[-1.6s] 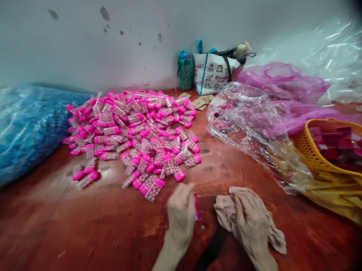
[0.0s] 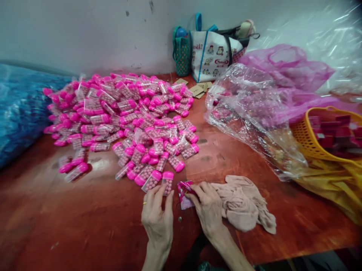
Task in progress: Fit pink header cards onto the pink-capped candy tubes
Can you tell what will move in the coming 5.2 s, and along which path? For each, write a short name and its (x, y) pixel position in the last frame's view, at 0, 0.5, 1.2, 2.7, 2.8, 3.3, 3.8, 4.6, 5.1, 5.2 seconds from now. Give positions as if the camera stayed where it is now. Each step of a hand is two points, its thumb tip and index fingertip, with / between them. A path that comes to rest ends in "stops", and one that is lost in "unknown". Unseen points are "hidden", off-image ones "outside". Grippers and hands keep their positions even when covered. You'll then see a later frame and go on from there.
pink printed label sleeve: (186, 192) (187, 190) (186, 195) (182, 196) (182, 197) (178, 195) (178, 196) (134, 203) (140, 197) (142, 196)
pink-capped candy tube: (167, 183) (167, 179) (167, 179) (167, 179) (167, 179) (167, 179) (167, 179) (166, 181) (165, 197) (163, 199)
left hand: (171, 194)/(169, 184) (185, 190)/(187, 188) (185, 190)/(185, 191) (178, 194)/(181, 192) (177, 193)/(180, 192) (170, 185)/(169, 184) (170, 187)/(169, 186) (119, 200)/(115, 198) (126, 192)/(122, 192) (129, 191)/(125, 190)
right hand: (189, 192)/(188, 191) (192, 196)/(190, 185) (192, 196)/(190, 209) (186, 196)/(182, 203) (188, 195)/(182, 199) (186, 199)/(183, 191) (187, 196)/(182, 190) (161, 190)/(164, 174) (166, 206)/(165, 188) (165, 210)/(164, 190)

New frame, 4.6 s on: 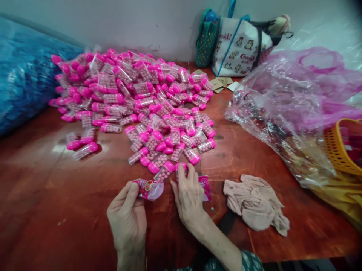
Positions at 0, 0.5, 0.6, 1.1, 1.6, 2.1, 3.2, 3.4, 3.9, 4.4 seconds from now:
pink printed label sleeve: (149, 189) (157, 183) (160, 182) (169, 185) (167, 184) (168, 187) (168, 183) (168, 183) (163, 178) (164, 177)
pink-capped candy tube: (182, 172) (189, 187) (189, 189) (194, 193) (193, 192) (193, 197) (190, 185) stops
left hand: (137, 184)/(133, 182) (147, 177)/(142, 176) (151, 176)/(147, 175) (160, 176)/(156, 173) (158, 176)/(153, 174) (160, 177)/(156, 174) (161, 177)/(158, 175) (160, 177)/(157, 175) (168, 177)/(158, 172) (170, 175)/(160, 163)
right hand: (176, 180)/(180, 165) (189, 197)/(188, 178) (188, 200)/(188, 180) (191, 207)/(188, 185) (191, 208)/(189, 185) (194, 211)/(189, 188) (193, 190)/(190, 179) (193, 187)/(190, 178) (189, 191)/(188, 180) (190, 192)/(189, 179)

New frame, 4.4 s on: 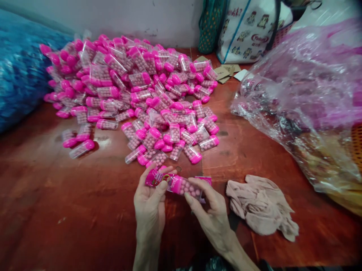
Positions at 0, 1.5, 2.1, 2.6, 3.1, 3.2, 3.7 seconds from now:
pink printed label sleeve: (161, 180) (162, 171) (164, 171) (170, 171) (174, 170) (171, 170) (171, 167)
pink-capped candy tube: (187, 188) (184, 185) (184, 185) (184, 185) (188, 185) (184, 185) (181, 181)
left hand: (167, 178)/(156, 164) (175, 179)/(179, 176) (177, 178)/(181, 175) (182, 181)/(185, 176) (182, 179)/(188, 176) (179, 177)/(186, 174) (173, 176)/(184, 171)
right hand: (189, 197)/(188, 182) (183, 196)/(180, 189) (182, 194)/(178, 193) (182, 192)/(177, 190) (185, 193)/(181, 192) (183, 193)/(179, 193) (183, 193)/(176, 187)

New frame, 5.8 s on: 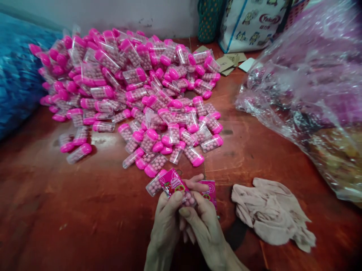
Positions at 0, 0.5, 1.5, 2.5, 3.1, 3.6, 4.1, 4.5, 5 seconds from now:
pink printed label sleeve: (174, 185) (183, 198) hidden hidden hidden hidden hidden hidden hidden
pink printed label sleeve: (208, 191) (208, 191) (208, 191) (208, 191) (208, 191) (205, 190) (207, 194) (209, 191) (222, 187)
beige cloth: (271, 212) (271, 212) (279, 222) (287, 220) (278, 214) stops
left hand: (183, 192)/(195, 185) (191, 203)/(200, 200) outside/(132, 254) (249, 209)/(248, 206) (194, 203)/(200, 200) (199, 198)/(202, 198) (200, 196)/(199, 190) (208, 195)/(208, 196) (207, 188)/(203, 181)
right hand: (181, 204)/(176, 195) (185, 212)/(178, 210) (251, 215)/(256, 195) (274, 212)/(263, 210) (229, 208)/(234, 198) (210, 197)/(211, 197) (219, 197)/(215, 196) (219, 197)/(220, 192) (234, 192)/(229, 191)

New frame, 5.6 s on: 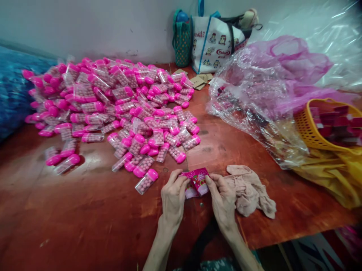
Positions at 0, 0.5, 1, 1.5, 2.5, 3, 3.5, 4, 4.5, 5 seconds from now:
pink printed label sleeve: (200, 181) (196, 180) (187, 181) (183, 177) (178, 180) (180, 179) (174, 178) (158, 171) (145, 172) (145, 175)
pink-capped candy tube: (177, 154) (177, 154) (177, 154) (177, 154) (177, 154) (177, 154) (177, 154) (177, 154) (168, 168) (171, 172)
left hand: (186, 180)/(192, 178) (193, 177)/(191, 170) (185, 173)/(184, 177) (180, 167)/(181, 173) (179, 171)/(176, 174) (180, 175)/(178, 174) (171, 169)/(170, 169) (149, 165)/(146, 164) (134, 168)/(135, 165) (133, 171)/(132, 166)
right hand: (208, 178)/(205, 179) (205, 177)/(202, 180) (186, 179)/(184, 185) (183, 172)/(187, 186) (184, 175)/(180, 180) (187, 172)/(188, 187) (179, 177)/(179, 180) (184, 157)/(180, 153) (169, 172)/(158, 162) (175, 171)/(162, 163)

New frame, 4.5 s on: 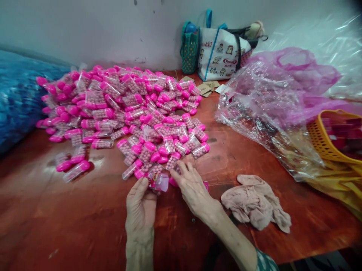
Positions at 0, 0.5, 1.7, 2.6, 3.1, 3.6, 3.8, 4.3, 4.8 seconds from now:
pink printed label sleeve: (158, 181) (157, 183) (157, 182) (158, 177) (158, 175) (158, 174) (159, 174) (161, 174) (166, 172)
pink-capped candy tube: (177, 175) (180, 179) (182, 189) (181, 187) (180, 186) (179, 187) (181, 187) (181, 187) (183, 186)
left hand: (148, 177)/(148, 173) (145, 179)/(145, 175) (152, 181)/(146, 179) (168, 178)/(168, 174) (167, 178)/(171, 171) (163, 178)/(171, 174) (167, 176)/(174, 173) (169, 179)/(177, 175) (177, 179)/(181, 174)
right hand: (181, 181)/(170, 170) (187, 180)/(174, 172) (180, 196)/(180, 193) (182, 195)/(180, 181) (182, 194)/(180, 180) (181, 194)/(179, 183) (182, 192)/(179, 180) (182, 193)/(179, 181) (185, 192)/(183, 180)

